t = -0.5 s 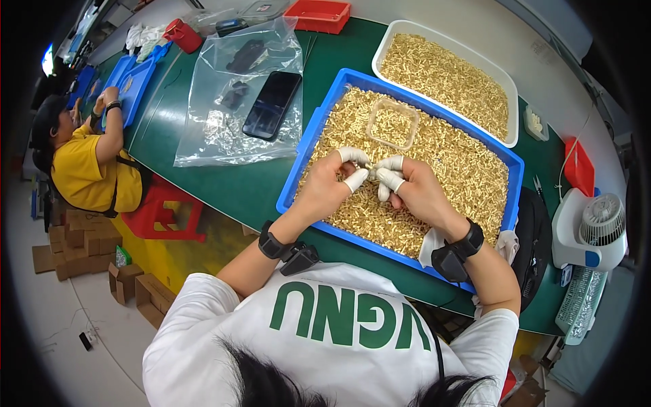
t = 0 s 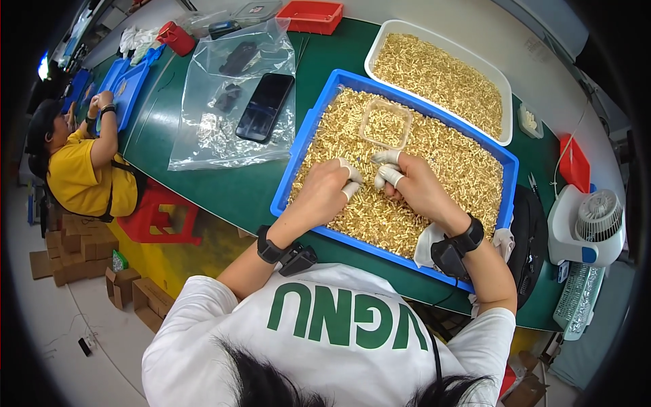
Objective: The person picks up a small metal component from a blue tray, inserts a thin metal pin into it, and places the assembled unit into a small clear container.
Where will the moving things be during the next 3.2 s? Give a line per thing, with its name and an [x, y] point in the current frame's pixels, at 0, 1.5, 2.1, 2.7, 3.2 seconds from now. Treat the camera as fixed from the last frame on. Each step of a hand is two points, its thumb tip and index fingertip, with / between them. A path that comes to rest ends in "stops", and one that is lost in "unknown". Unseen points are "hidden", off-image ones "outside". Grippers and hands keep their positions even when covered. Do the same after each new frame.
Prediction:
thin metal pin: hidden hidden [370, 167] [364, 172] [364, 183]
left hand: [354, 189]/[356, 180] [355, 189]/[357, 174] [351, 184]/[349, 176] [351, 174]/[354, 166] [353, 181]/[360, 168]
right hand: [382, 169]/[372, 161] [390, 158]/[385, 140] [385, 173]/[374, 162] [375, 183]/[369, 170] [370, 186]/[365, 185]

